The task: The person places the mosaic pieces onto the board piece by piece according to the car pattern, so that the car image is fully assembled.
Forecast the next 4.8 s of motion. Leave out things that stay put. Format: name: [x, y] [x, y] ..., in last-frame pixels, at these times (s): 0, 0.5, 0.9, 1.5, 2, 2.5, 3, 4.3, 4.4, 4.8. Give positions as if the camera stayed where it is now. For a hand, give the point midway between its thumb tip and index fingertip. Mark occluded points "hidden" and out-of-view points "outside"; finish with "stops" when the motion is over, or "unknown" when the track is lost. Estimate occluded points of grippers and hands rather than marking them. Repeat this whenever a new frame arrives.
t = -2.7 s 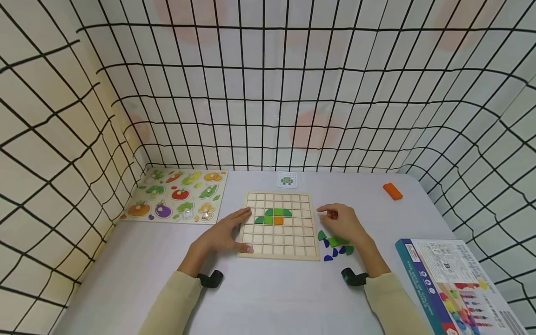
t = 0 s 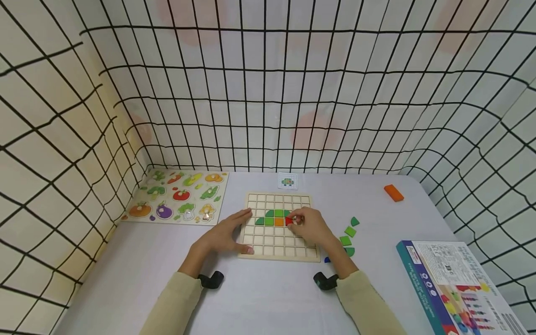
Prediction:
dark green quarter-circle piece: [354, 221] [354, 221] [354, 221] hidden hidden [354, 221] [348, 219] [325, 216] [321, 216] [306, 219]
right hand: [292, 222] [291, 223] [297, 219] [327, 217] [350, 219] [356, 221] [351, 220] [329, 218] [325, 218] [310, 220]

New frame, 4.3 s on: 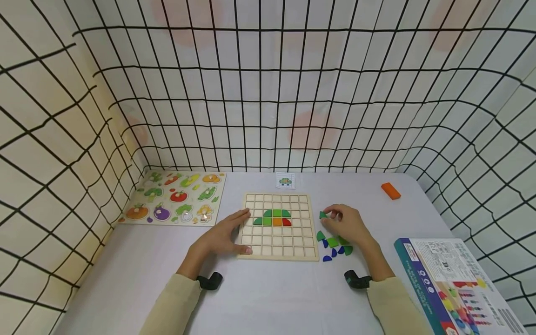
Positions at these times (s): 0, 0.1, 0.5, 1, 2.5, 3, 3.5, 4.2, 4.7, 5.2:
dark green quarter-circle piece: [322, 215] [318, 215] [305, 218] [298, 219] stops
right hand: [327, 217] [323, 217] [308, 219] [301, 221] [326, 220] [339, 226] [326, 230] stops

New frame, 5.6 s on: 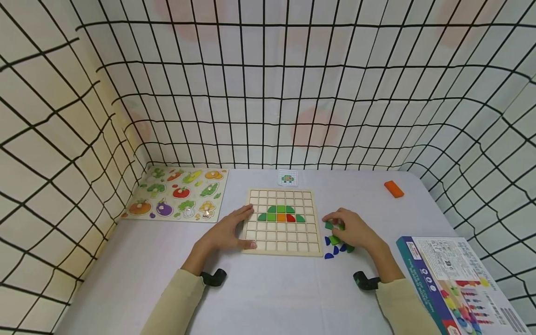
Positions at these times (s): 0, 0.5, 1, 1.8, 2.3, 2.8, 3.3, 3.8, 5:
dark green quarter-circle piece: [328, 225] [325, 227] [324, 225] [289, 222] [269, 224] [267, 226] [265, 226] stops
right hand: [330, 224] [330, 225] [328, 226] [293, 223] [274, 226] [270, 227] [267, 226] [266, 227] [294, 224]

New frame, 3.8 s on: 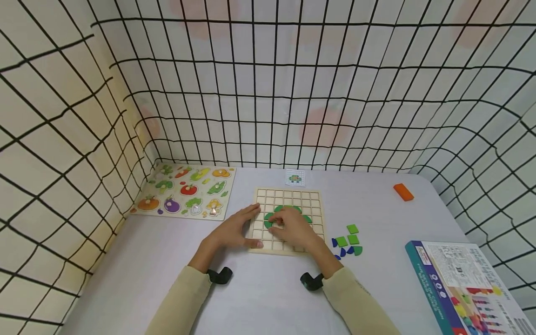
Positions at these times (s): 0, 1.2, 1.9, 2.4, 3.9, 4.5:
light green square piece: [353, 229] [353, 229] [353, 229] [354, 229] [298, 220] [281, 225]
right hand: [272, 226] [301, 225] [354, 224] [360, 229] [304, 221] [286, 225]

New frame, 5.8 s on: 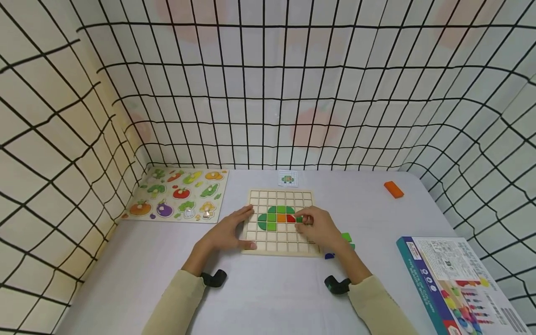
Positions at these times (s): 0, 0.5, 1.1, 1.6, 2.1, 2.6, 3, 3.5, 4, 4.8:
light green square piece: [335, 240] [335, 240] [332, 234] [332, 233] [325, 224] [307, 220] [291, 223] [283, 226] stops
right hand: [299, 221] [327, 227] [338, 232] [338, 233] [331, 225] [312, 221] [296, 224] [288, 226] [287, 227] [323, 221]

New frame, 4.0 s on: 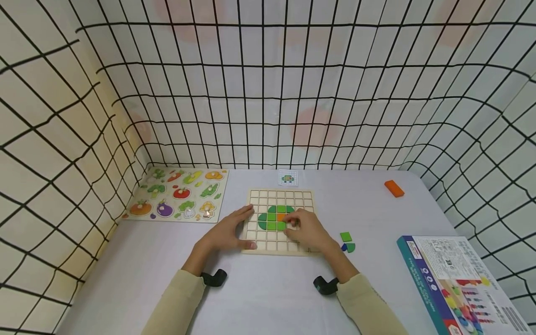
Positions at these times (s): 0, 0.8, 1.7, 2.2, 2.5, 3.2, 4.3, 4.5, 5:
light green square piece: [346, 236] hidden [342, 232] [341, 230] [341, 228] [323, 220] [293, 225] stops
right hand: [287, 227] [323, 221] [347, 229] [347, 231] [347, 229] [329, 221] [298, 226] stops

